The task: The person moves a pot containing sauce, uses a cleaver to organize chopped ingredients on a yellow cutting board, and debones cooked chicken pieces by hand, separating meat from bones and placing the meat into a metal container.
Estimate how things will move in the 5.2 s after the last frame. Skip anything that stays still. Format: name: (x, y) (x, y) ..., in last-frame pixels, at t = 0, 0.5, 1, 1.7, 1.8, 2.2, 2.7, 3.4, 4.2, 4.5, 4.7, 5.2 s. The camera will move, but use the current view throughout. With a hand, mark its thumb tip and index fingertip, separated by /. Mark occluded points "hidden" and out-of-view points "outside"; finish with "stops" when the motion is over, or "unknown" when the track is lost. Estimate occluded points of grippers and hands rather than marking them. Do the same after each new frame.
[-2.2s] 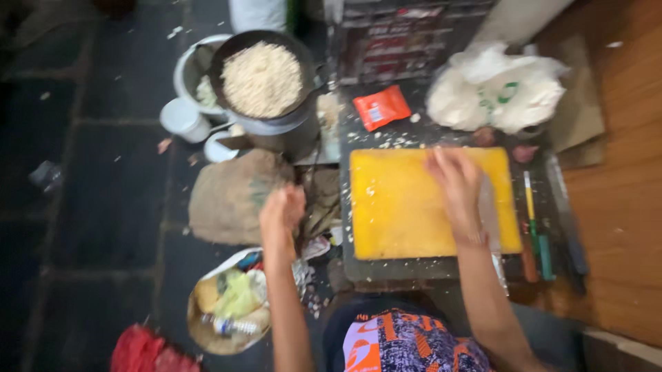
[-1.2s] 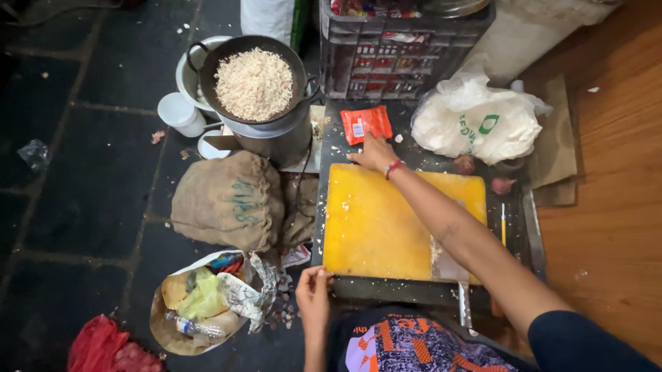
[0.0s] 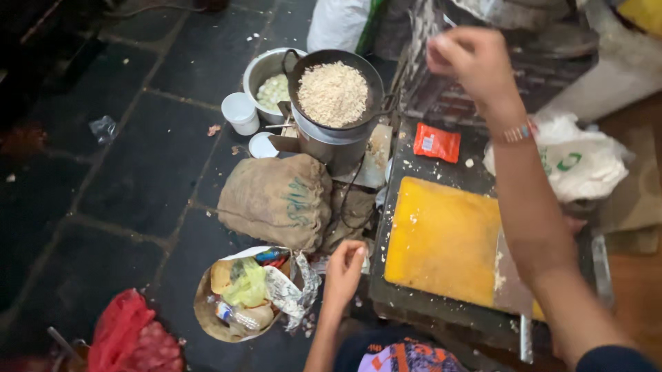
steel cleaver: (513, 284) (513, 284) (525, 263) (426, 163) (431, 196) (505, 294) (541, 268) (528, 269) (539, 267) (549, 269) stops
metal pot of cooked chicken: (509, 10) (509, 10) (509, 10) (509, 10) (509, 10) (509, 10) outside outside (452, 138) (462, 128) (463, 135) (460, 134)
cooked bone-in chicken piece: hidden hidden hidden hidden hidden hidden hidden hidden (486, 155) (486, 155) (486, 155) (479, 136)
left hand: (361, 250)/(363, 248) (440, 249)/(438, 251) (518, 294)/(483, 266) (362, 102)/(317, 95) (352, 88)/(310, 85) (406, 33)/(397, 56) outside (451, 5)/(452, 3) (435, 179)/(427, 164) (448, 167)/(425, 148) (455, 167)/(427, 155) (395, 214)/(395, 211)
right hand: (441, 52)/(432, 57) (517, 340)/(538, 338) (526, 309)/(520, 321) (448, 205)/(448, 224) (466, 245)/(456, 259) (507, 348)/(502, 350) (541, 317)/(535, 325) (530, 320)/(527, 319) (543, 309)/(548, 316) (567, 225)/(576, 218) (507, 153)/(507, 137) (486, 142)/(493, 124)

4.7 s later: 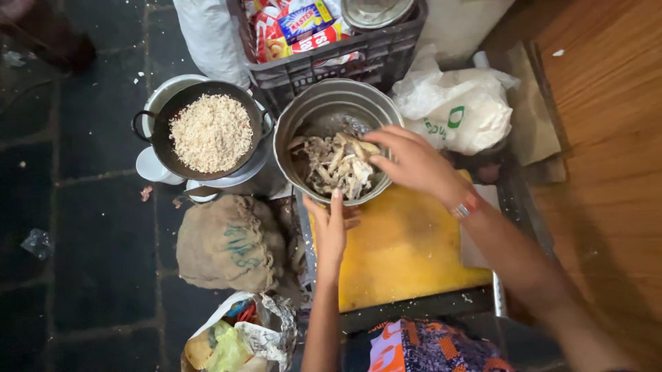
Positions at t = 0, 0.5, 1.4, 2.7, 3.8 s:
cooked bone-in chicken piece: (355, 169) (346, 148) (384, 260) (384, 273) (381, 276)
left hand: (335, 193)/(309, 183) (304, 259)/(309, 249) (378, 265)/(377, 243) (418, 284)/(410, 279) (396, 304)/(395, 302)
right hand: (376, 159)/(371, 140) (357, 150)/(356, 127) (400, 261)/(403, 243) (420, 271)/(416, 259) (402, 286)/(393, 275)

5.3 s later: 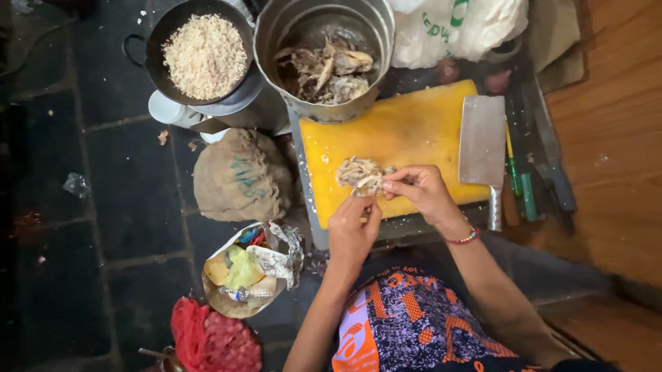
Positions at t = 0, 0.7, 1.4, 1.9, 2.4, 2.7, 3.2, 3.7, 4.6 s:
cooked bone-in chicken piece: (360, 175) (361, 177) (361, 177) (361, 177) (360, 179) (371, 183) (372, 186) (373, 182) (364, 174)
left hand: (375, 204)/(372, 200) (359, 191)/(359, 189) (339, 131)/(343, 134) (321, 158)/(317, 162) (353, 186)/(345, 167) (364, 175)/(363, 168) (354, 175)/(351, 177) (353, 183)/(350, 179) (349, 177)/(347, 188)
right hand: (390, 185)/(385, 180) (429, 149)/(428, 144) (373, 78)/(372, 72) (393, 154)/(390, 145) (368, 176)/(366, 162) (374, 175)/(372, 166) (390, 172)/(390, 168) (425, 149)/(420, 141) (361, 191)/(362, 164)

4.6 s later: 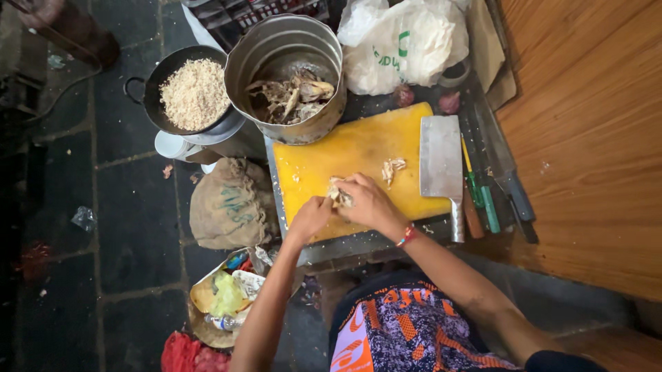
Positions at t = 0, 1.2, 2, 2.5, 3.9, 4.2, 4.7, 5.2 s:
cooked bone-in chicken piece: (339, 194) (323, 206) (323, 214) (338, 218) (326, 216) (326, 215) (341, 210) (330, 197)
left hand: (329, 200)/(330, 212) (312, 219)/(314, 232) (315, 225)/(311, 240) (314, 229)/(312, 243) (325, 231)/(332, 240) (325, 231)/(335, 234) (323, 232)/(329, 236) (309, 211)/(304, 225)
right hand: (337, 210)/(336, 185) (323, 217)/(326, 205) (333, 221)/(329, 215) (338, 201)/(337, 200) (332, 222)/(332, 215) (331, 223)/(332, 221) (357, 203)/(356, 200) (350, 207)/(348, 201)

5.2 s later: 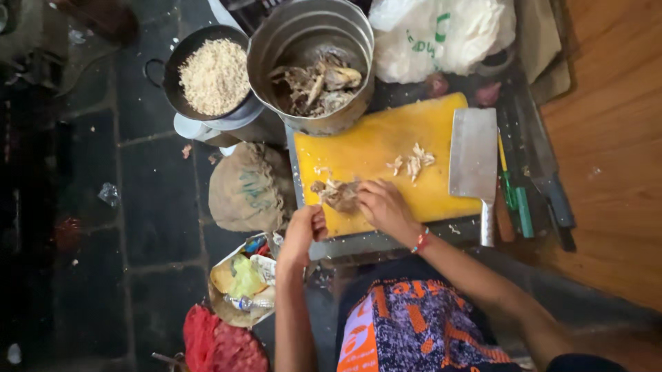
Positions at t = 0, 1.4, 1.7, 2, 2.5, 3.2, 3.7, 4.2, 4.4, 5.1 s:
cooked bone-in chicken piece: (339, 194) (346, 190) (342, 195) (339, 194) (347, 193) (356, 192) (349, 200) (351, 204) (351, 203) (357, 198)
left hand: (317, 207)/(311, 221) (355, 211)/(330, 194) (354, 212)/(335, 196) (350, 207)/(331, 194) (355, 205)/(330, 186) (353, 208)/(340, 190) (353, 213)/(340, 194) stops
right hand: (359, 204)/(358, 197) (352, 190)/(350, 178) (345, 190)/(345, 181) (349, 188)/(351, 180) (397, 182)/(395, 181) (379, 189)/(379, 176) (398, 203)/(399, 191) (342, 68)/(337, 65) (378, 145)/(375, 143) (376, 190)/(375, 180)

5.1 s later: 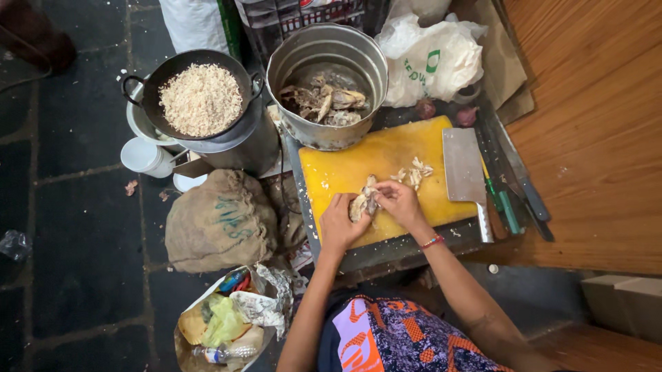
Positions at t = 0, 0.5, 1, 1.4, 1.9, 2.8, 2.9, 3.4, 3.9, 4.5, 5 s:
cooked bone-in chicken piece: (363, 200) (364, 201) (365, 201) (363, 205) (354, 206) (359, 204) (356, 205) (352, 206) (354, 206) (352, 204) (347, 203)
left hand: (368, 210)/(356, 196) (367, 212)/(356, 196) (368, 212)/(358, 199) (370, 222)/(348, 212) (363, 225)/(343, 215) (360, 228)/(341, 206) (362, 224)/(336, 199) (348, 214)/(348, 194) (348, 207)/(347, 202) (347, 205)/(345, 201) (340, 205)/(341, 200)
right hand: (376, 196)/(374, 187) (403, 193)/(403, 192) (387, 186)/(384, 182) (393, 190)/(392, 183) (365, 209)/(361, 183) (364, 201)/(361, 191) (363, 202)/(359, 194) (356, 205)/(354, 194) (359, 202)/(352, 206) (358, 201)/(362, 212) (377, 208)/(378, 217)

